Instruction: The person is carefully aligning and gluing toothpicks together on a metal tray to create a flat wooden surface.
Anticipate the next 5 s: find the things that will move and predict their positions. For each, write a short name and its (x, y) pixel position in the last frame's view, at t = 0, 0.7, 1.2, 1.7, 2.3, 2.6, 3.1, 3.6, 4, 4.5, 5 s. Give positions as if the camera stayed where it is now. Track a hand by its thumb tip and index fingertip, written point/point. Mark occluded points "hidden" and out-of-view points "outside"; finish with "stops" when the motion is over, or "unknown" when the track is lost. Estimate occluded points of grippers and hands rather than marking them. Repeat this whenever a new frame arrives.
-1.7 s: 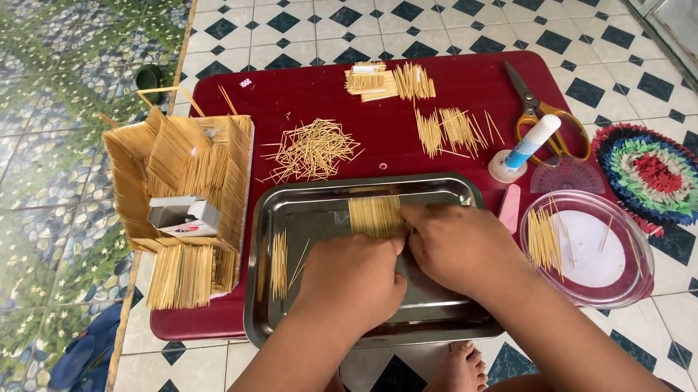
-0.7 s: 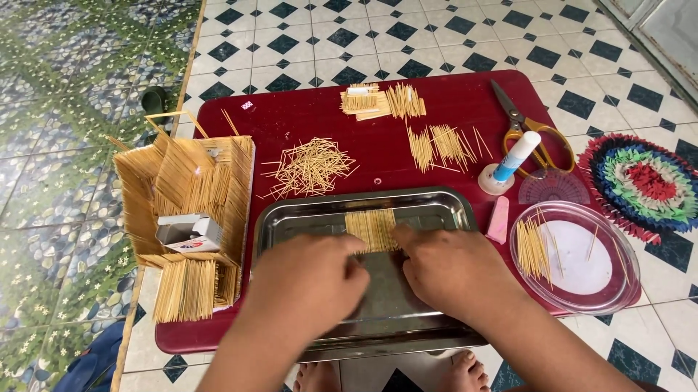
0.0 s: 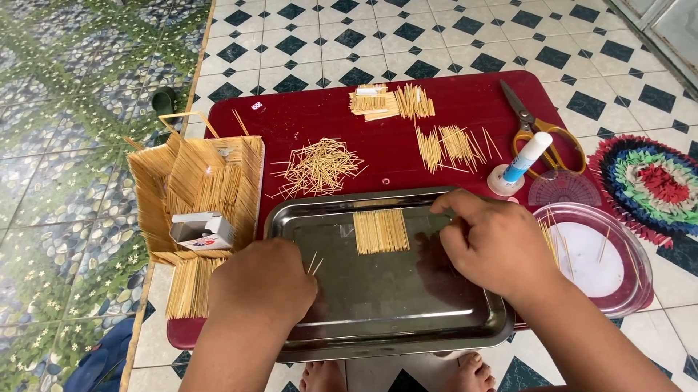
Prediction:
wooden toothpick: (317, 268) (321, 268) (359, 261) (398, 270) (398, 242) (398, 235) (400, 248) (401, 248) (400, 250) (409, 236) (419, 238)
left hand: (300, 282)/(287, 276) (318, 288)/(297, 282) (352, 288)/(349, 295) (385, 289)/(386, 295) (394, 246)/(396, 256) (386, 240)/(390, 247) (400, 253)/(402, 260) (402, 253)/(399, 260) (398, 251)/(397, 263) (394, 245)/(394, 252) (400, 247)/(400, 257)
right hand: (457, 225)/(438, 209) (457, 226)/(438, 214) (424, 248)/(399, 241) (400, 264)/(396, 271) (418, 243)/(397, 206) (424, 241)/(405, 227) (398, 290)/(390, 215) (398, 287)/(396, 219) (399, 287)/(394, 221) (408, 245)/(409, 227) (413, 244)/(429, 241)

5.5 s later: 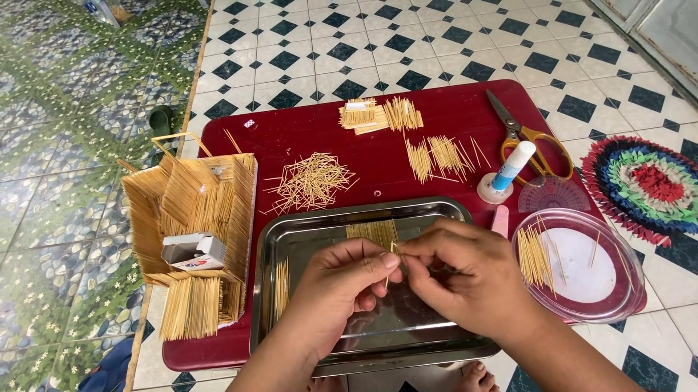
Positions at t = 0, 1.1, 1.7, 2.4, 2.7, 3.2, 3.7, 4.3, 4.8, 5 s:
wooden toothpick: hidden hidden hidden (363, 252) (381, 261) (386, 263) (387, 264) (388, 268) (389, 274) (389, 274)
left hand: (396, 257)/(394, 270) (282, 292)/(274, 294) (287, 292)/(279, 295) (370, 262)/(367, 270) (384, 273)/(384, 275) (390, 266)/(391, 269) (393, 265)/(395, 272) (392, 268)/(393, 272) (395, 273)/(397, 282) (394, 274)/(395, 281)
right hand: (402, 259)/(398, 249) (413, 245)/(401, 237) (411, 245)/(400, 237) (410, 257)/(396, 224) (391, 298)/(384, 219) (393, 303)/(384, 219) (389, 302)/(383, 234) (400, 261)/(395, 241) (400, 256)/(402, 252) (400, 256)/(403, 253)

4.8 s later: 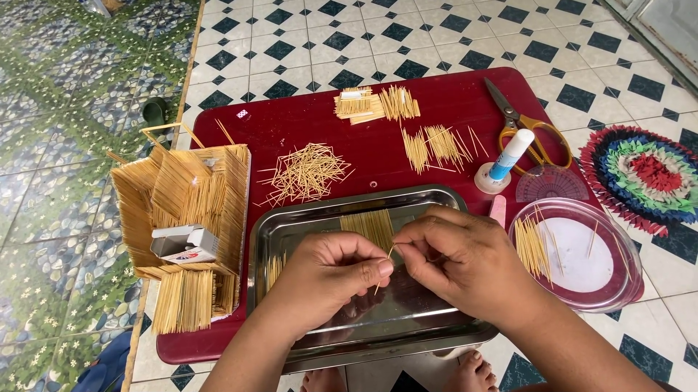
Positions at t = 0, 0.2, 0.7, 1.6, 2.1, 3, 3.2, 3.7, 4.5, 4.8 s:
left hand: (391, 264)/(393, 273) (391, 265)/(392, 272) (392, 267)/(394, 272) (391, 266)/(391, 272) (384, 253)/(387, 255) (384, 252)/(385, 258) stops
right hand: (395, 248)/(398, 243) (396, 247)/(399, 244) (399, 247)/(401, 243) (396, 249)/(399, 242) (385, 298)/(388, 226) (396, 292)/(392, 232) (397, 292)/(392, 233) (399, 293)/(394, 234) (400, 290)/(395, 237) (394, 291)/(394, 221)

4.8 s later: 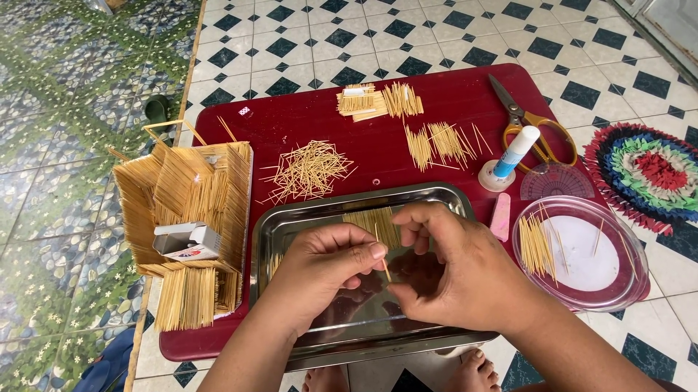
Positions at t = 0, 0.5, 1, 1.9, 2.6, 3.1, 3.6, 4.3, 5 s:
wooden toothpick: (382, 253) (383, 256) (386, 258) (383, 257) (382, 252) (387, 253) (384, 249) (388, 247) (417, 282)
right hand: (397, 289)/(397, 219) (390, 298)/(382, 223) (393, 294)/(390, 229) (390, 287)/(388, 240) (398, 265)/(396, 245) (396, 258)/(403, 248) (389, 260)/(389, 230) (396, 248)/(396, 240) (429, 272)/(427, 274)

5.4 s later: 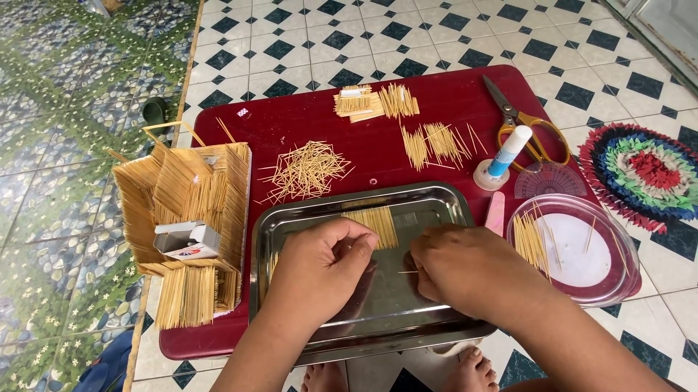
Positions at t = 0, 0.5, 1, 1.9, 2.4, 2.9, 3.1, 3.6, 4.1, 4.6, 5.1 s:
wooden toothpick: (409, 272) (408, 275) (340, 204) hidden hidden hidden hidden hidden hidden hidden hidden
wooden toothpick: hidden hidden hidden hidden hidden hidden hidden hidden hidden (343, 247) (382, 258)
left hand: (370, 242)/(377, 246) (306, 244)/(306, 265) (281, 273)/(275, 281) (266, 293)/(270, 274) (270, 292)/(270, 276) (266, 290)/(266, 275) (264, 290)/(268, 277) (265, 286)/(263, 272) (268, 285)/(268, 276) (341, 254)/(347, 257) (382, 252)/(385, 262)
right hand: (424, 277)/(437, 273) (430, 273)/(437, 277) (352, 219)/(371, 215) (455, 227)/(446, 227) (457, 222)/(450, 224) (452, 230)/(442, 229) (451, 229)/(442, 228) (450, 230)/(441, 230) (449, 233)/(439, 229) (429, 244)/(418, 222) (384, 299)/(382, 226)

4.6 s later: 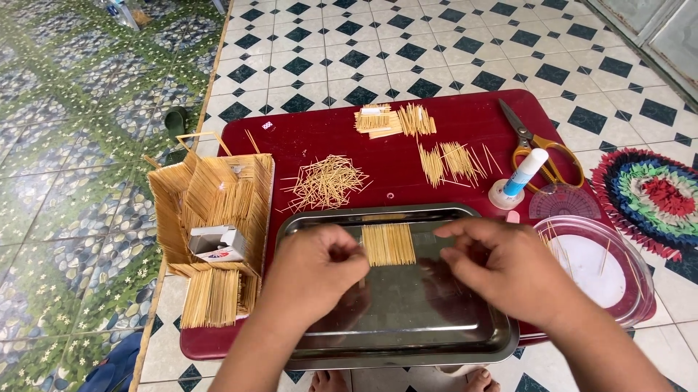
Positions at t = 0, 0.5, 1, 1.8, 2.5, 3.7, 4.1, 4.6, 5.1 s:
wooden toothpick: (363, 257) (401, 270) (402, 273) (399, 274) (396, 269) hidden hidden hidden hidden
wooden toothpick: hidden hidden hidden hidden hidden (333, 277) (390, 273) (405, 276) (406, 282)
left hand: (362, 264)/(367, 267) (401, 264)/(404, 274) (406, 273)/(407, 278) (400, 276)/(400, 284) (390, 270)/(390, 282) (322, 301)/(317, 303) (385, 278)/(386, 290) (403, 283)/(402, 290) (411, 286)/(406, 298)
right hand: (446, 258)/(436, 236) (402, 310)/(401, 239) (407, 309)/(405, 246) (413, 311)/(406, 250) (404, 271)/(406, 268) (452, 249)/(443, 242) (426, 292)/(420, 235) (405, 315)/(403, 248) (406, 319)/(403, 255)

